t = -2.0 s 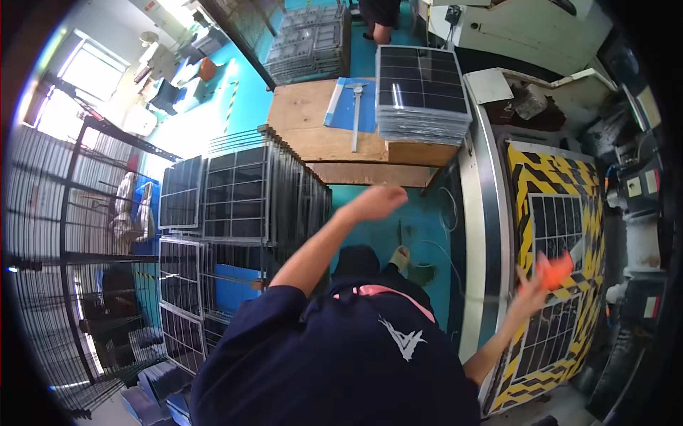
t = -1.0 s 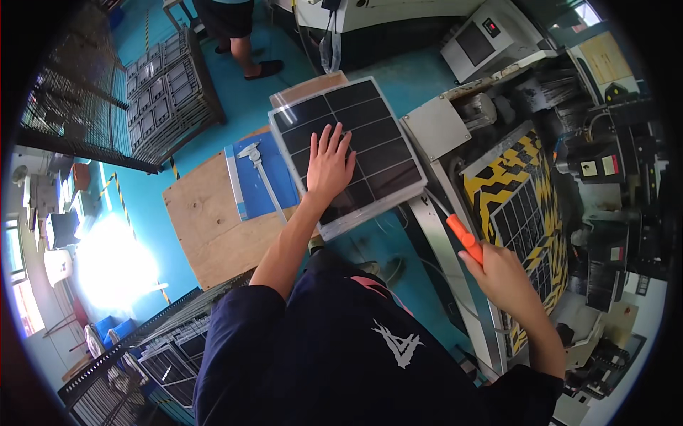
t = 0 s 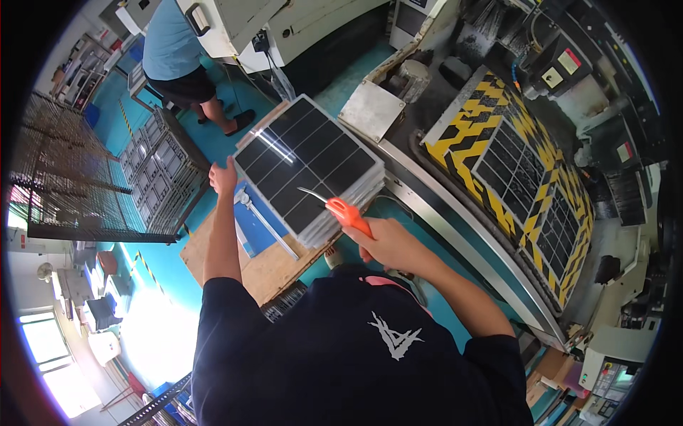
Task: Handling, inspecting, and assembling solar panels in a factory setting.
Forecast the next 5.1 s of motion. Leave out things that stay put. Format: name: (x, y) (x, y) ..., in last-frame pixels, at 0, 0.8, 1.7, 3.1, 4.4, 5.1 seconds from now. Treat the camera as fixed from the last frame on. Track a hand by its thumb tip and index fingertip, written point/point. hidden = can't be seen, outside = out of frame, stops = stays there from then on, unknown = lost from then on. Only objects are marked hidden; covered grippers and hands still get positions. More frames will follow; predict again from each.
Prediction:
orange air blow gun: (348, 215) (419, 259) (515, 167) (568, 268) (576, 319) (551, 302)
left hand: (230, 159)/(214, 162) (289, 147)/(285, 134) (288, 147)/(284, 134) (283, 143)/(279, 133) unknown
right hand: (347, 224)/(365, 244) (413, 275)/(418, 276) (518, 185)/(535, 209) (572, 284)/(573, 295) (573, 328)/(571, 338) (541, 314)/(537, 317)

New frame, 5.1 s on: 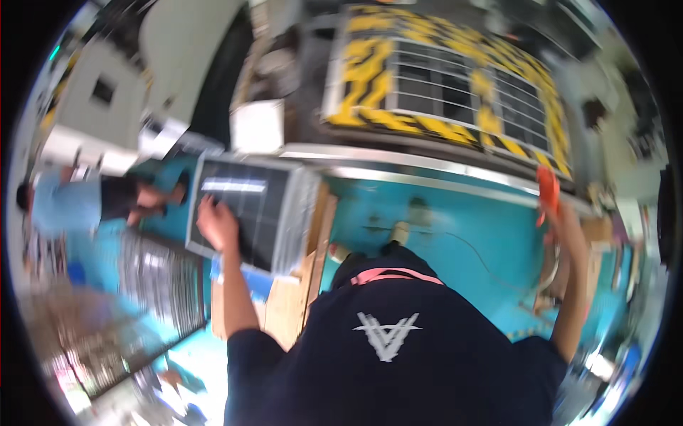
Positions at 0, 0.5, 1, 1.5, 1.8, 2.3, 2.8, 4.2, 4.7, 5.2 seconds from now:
orange air blow gun: (547, 189) (365, 251) (369, 258) (486, 200) (507, 197) (527, 179) (531, 172) (562, 193) (580, 173) (578, 152)
left hand: (220, 205)/(213, 197) (218, 208)/(212, 197) (245, 187)/(235, 179) (242, 189)/(233, 181) (241, 188)/(232, 181) (241, 188)/(232, 180) (240, 188)/(231, 179) (236, 189)/(227, 180) stops
right hand: (543, 207)/(541, 211) (369, 267)/(390, 263) (379, 273)/(392, 265) (478, 211)/(489, 221) (500, 205)/(506, 218) (519, 187)/(524, 201) (525, 178)/(531, 192) (556, 199)/(556, 212) (572, 172)/(568, 185) (570, 149)/(564, 160)

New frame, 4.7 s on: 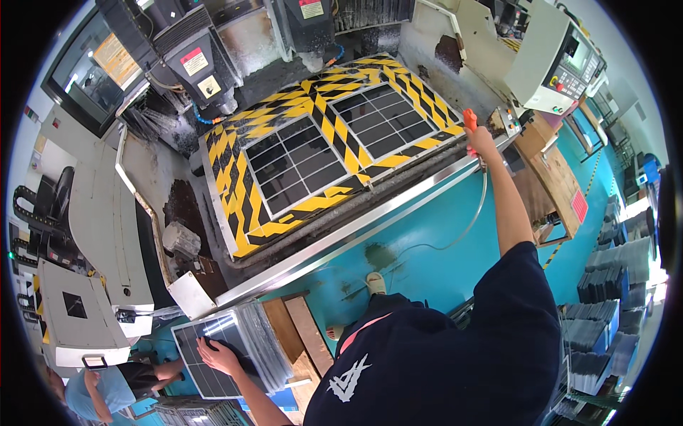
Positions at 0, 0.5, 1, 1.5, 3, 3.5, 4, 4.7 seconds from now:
orange air blow gun: (471, 120) (457, 103) (471, 125) (447, 96) (418, 109) (317, 229) (269, 227) (251, 198)
right hand: (463, 127)/(469, 140) (449, 108)/(452, 121) (465, 134)/(471, 142) (440, 104)/(446, 114) (412, 121)/(422, 128) (327, 241)/(338, 231) (280, 238)/(292, 231) (263, 212)/(273, 208)

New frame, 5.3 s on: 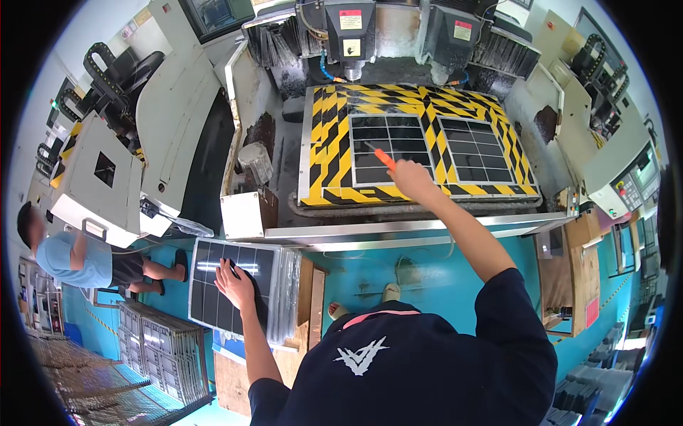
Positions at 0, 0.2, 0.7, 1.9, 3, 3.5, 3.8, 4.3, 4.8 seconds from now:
orange air blow gun: (385, 159) (359, 172) (375, 142) (419, 174) (382, 130) (350, 112) (344, 109) (356, 103) (338, 101)
right hand: (388, 174)/(401, 175) (369, 182)/(377, 179) (371, 156)/(382, 161) (419, 184)/(429, 188) (383, 142)/(393, 146) (351, 124)/(359, 128) (347, 119)/(356, 123) (356, 112)/(365, 118) (339, 112)/(349, 115)

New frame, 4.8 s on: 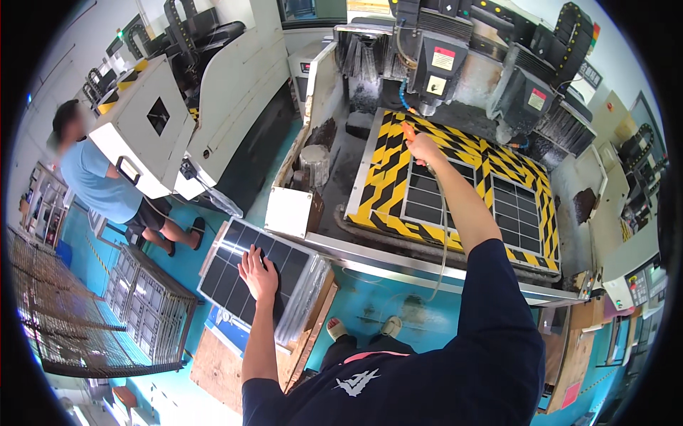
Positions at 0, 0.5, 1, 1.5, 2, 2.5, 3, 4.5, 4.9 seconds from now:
orange air blow gun: (409, 132) (373, 302) (361, 323) (507, 210) (519, 152) (517, 152) (525, 159) (503, 166) (459, 136)
right hand: (406, 142)/(414, 148) (380, 308)/(387, 302) (362, 335)/(374, 333) (500, 220)/(505, 230) (514, 156)/(522, 172) (513, 157)/(522, 171) (519, 164)/(527, 177) (500, 175)/(507, 186) (456, 145)/(465, 160)

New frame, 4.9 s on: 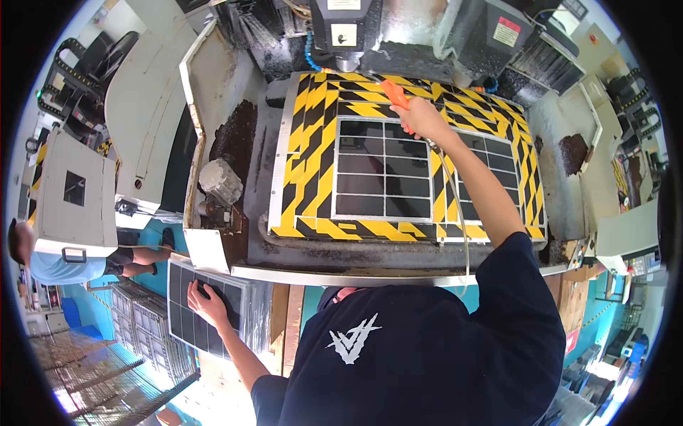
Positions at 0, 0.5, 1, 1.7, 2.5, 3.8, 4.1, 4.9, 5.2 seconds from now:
orange air blow gun: (395, 94) (382, 97) (348, 72) (413, 142) (366, 151) (495, 163) (530, 163) (519, 171) (470, 198)
right hand: (392, 108)/(408, 124) (378, 110)/(393, 124) (344, 89)/(360, 103) (411, 152)/(422, 164) (362, 170)/(375, 177) (489, 169)/(492, 182) (518, 163)/(515, 178) (512, 171)/(507, 184) (469, 208)/(469, 225)

